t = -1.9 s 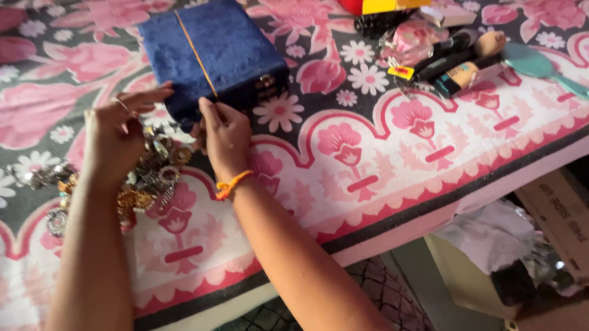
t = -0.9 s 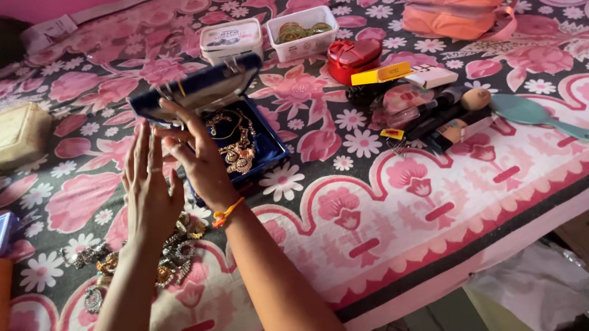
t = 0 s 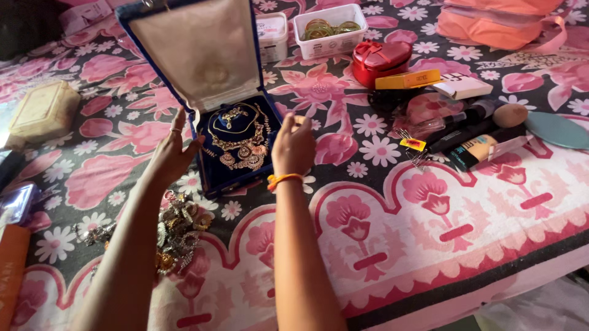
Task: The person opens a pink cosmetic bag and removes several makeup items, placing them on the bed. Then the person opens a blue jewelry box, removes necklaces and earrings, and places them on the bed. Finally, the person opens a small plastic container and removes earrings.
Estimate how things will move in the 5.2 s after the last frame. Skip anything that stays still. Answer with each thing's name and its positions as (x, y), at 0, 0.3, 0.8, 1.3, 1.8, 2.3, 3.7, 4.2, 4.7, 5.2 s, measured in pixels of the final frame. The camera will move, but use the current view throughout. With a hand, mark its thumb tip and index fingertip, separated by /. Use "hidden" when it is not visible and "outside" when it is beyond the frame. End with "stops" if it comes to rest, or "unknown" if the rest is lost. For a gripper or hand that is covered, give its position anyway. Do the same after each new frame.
blue velvet jewelry box: (221, 99) (234, 130) (216, 101) (217, 105) (213, 112) stops
rose-gold drop earring: (259, 150) (259, 150) (259, 150) (259, 150) (259, 150) (259, 150) (346, 123) (345, 125) stops
rose-gold drop earring: (227, 159) (227, 159) (227, 159) (227, 159) (227, 159) (227, 159) (227, 159) (227, 159) (227, 159) (226, 172)
left hand: (202, 139)/(178, 106) (205, 140)/(180, 110) (176, 90)/(169, 70) (188, 117)/(173, 88) (208, 175)/(204, 155) (210, 172)/(204, 159) (200, 173)/(202, 162) (201, 171)/(203, 161) (213, 178)/(212, 156) (212, 187)/(220, 167)
right hand: (292, 113)/(293, 123) (301, 111)/(292, 125) (298, 114)/(289, 124) (298, 115)/(289, 124) (288, 116)/(283, 125) (266, 142)/(268, 138) (353, 116)/(353, 118) (301, 122)/(301, 121) (242, 172)/(237, 157) (241, 165)/(235, 152)

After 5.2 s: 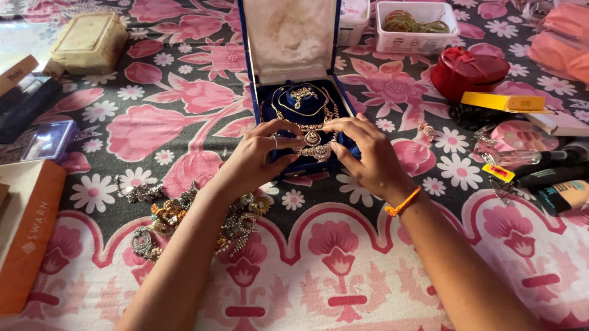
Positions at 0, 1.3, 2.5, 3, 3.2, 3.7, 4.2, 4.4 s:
rose-gold drop earring: (297, 147) (320, 150) (440, 137) (446, 136) stops
small gold earring: (297, 96) (297, 96) (297, 96) (297, 96) (297, 96) (297, 96) (295, 95) (289, 88)
left hand: (289, 160)/(305, 141) (299, 159)/(312, 148) (270, 134)/(278, 109) (265, 129)/(272, 109) (267, 131)/(275, 112) (281, 125)/(286, 111) (296, 107)/(285, 95) (286, 88)/(286, 82)
right hand: (332, 145)/(327, 130) (331, 152)/(328, 144) (449, 125)/(449, 127) (457, 123)/(462, 124) (445, 106)/(449, 110) (378, 115)/(379, 114) (377, 112)/(378, 114) (376, 111)/(375, 113)

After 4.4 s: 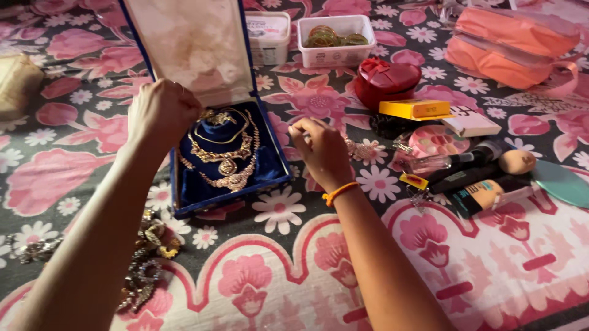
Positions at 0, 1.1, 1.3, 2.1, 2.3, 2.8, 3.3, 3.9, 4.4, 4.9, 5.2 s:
small gold earring: (204, 114) (309, 158) (328, 166) (357, 175) (367, 168) (372, 165) stops
small gold earring: (223, 118) (223, 118) (223, 118) (223, 118) (223, 118) (223, 118) (223, 118) hidden hidden hidden (279, 141)
left hand: (202, 114)/(202, 109) (287, 171)/(298, 166) (298, 182)/(308, 174) (316, 224)/(324, 214) (310, 222)/(323, 212) (226, 147)/(225, 126) (252, 158)/(238, 129) (252, 133)/(240, 127) (240, 135)/(238, 118) (237, 121)/(232, 97) (268, 136)/(287, 124)
right hand: (291, 129)/(294, 130) (334, 147)/(326, 145) (342, 157)/(335, 153) (367, 167)/(366, 163) (381, 158)/(380, 153) (387, 140)/(389, 139) (291, 140)/(293, 139) (290, 134)/(295, 133) (290, 131)/(294, 132) (293, 127)/(297, 128) (301, 126)/(281, 151)

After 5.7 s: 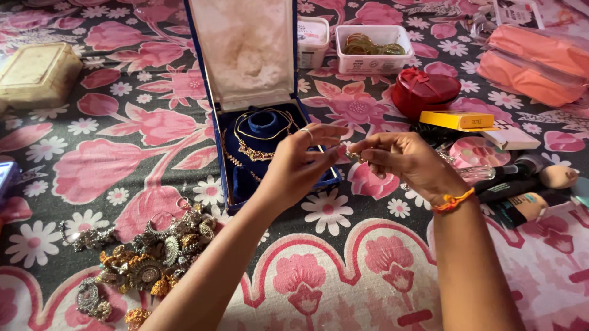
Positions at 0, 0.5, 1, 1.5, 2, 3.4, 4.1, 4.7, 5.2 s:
small gold earring: (354, 154) (379, 176) (421, 188) (435, 179) (429, 181) stops
gold pendant necklace with cord: (258, 154) (258, 154) (258, 154) (258, 154) (258, 154) (280, 144) (295, 78) (340, 125) (396, 184)
left hand: (340, 151)/(345, 132) (359, 186)/(366, 178) (390, 213)/(391, 202) (407, 210)/(401, 208) (336, 145)/(337, 144) (265, 151)/(264, 141) (282, 94)/(281, 74) (316, 129)/(325, 111) (367, 193)/(368, 189)
right hand: (364, 155)/(351, 152) (389, 174)/(381, 170) (422, 188)/(415, 185) (434, 178)/(430, 169) (428, 178)/(423, 169) (300, 170)/(301, 146) (324, 148)/(324, 125) (372, 122)/(362, 98) (433, 104)/(410, 102)

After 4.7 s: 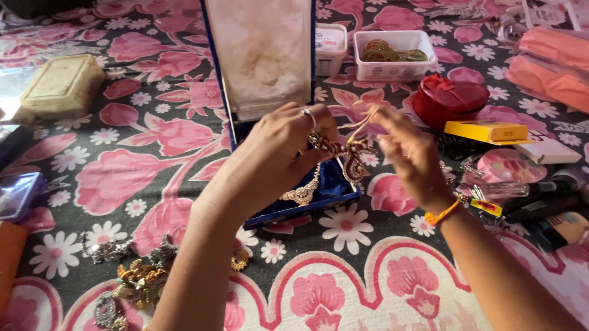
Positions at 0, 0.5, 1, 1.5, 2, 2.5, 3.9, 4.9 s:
gold pendant necklace with cord: (348, 152) (409, 207) (437, 216) (444, 231) (439, 237) stops
rose-gold sparkly necklace: (302, 194) (302, 194) (302, 194) (302, 194) (302, 194) (302, 194) (243, 132) (284, 202)
left hand: (323, 153)/(331, 135) (379, 213)/(381, 209) (404, 239)/(405, 237) (426, 271)/(408, 261) (379, 227)/(380, 194) (353, 200)/(359, 191) (247, 111)/(259, 111) (240, 194)/(245, 193)
right hand: (384, 140)/(373, 113) (451, 117)/(425, 115) (426, 123)/(412, 118) (418, 134)/(398, 137) (392, 147)/(389, 140) (385, 155)/(380, 137) (373, 142)/(371, 129) (348, 179)/(347, 182)

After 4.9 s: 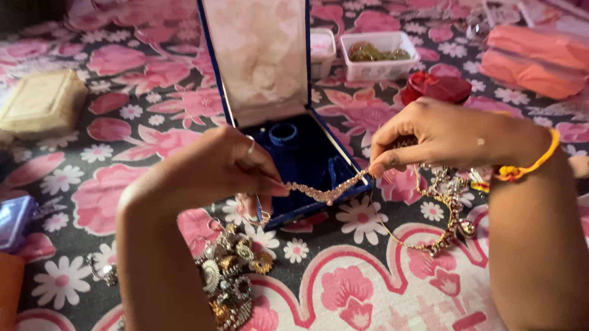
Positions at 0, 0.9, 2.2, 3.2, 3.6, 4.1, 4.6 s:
rose-gold sparkly necklace: (327, 195) (444, 210) (433, 150) (428, 204) (435, 160) (484, 243) (436, 217)
left hand: (278, 192)/(280, 191) (426, 251)/(414, 258) (361, 162)/(363, 153) (383, 199)/(385, 199) (385, 186)/(390, 186) (431, 225)/(428, 229) (383, 190)/(382, 192)
right hand: (380, 170)/(374, 174) (452, 150)/(452, 152) (480, 129)/(468, 129) (428, 147)/(419, 144) (465, 135)/(457, 138) (475, 146)/(463, 147) (449, 128)/(445, 132)

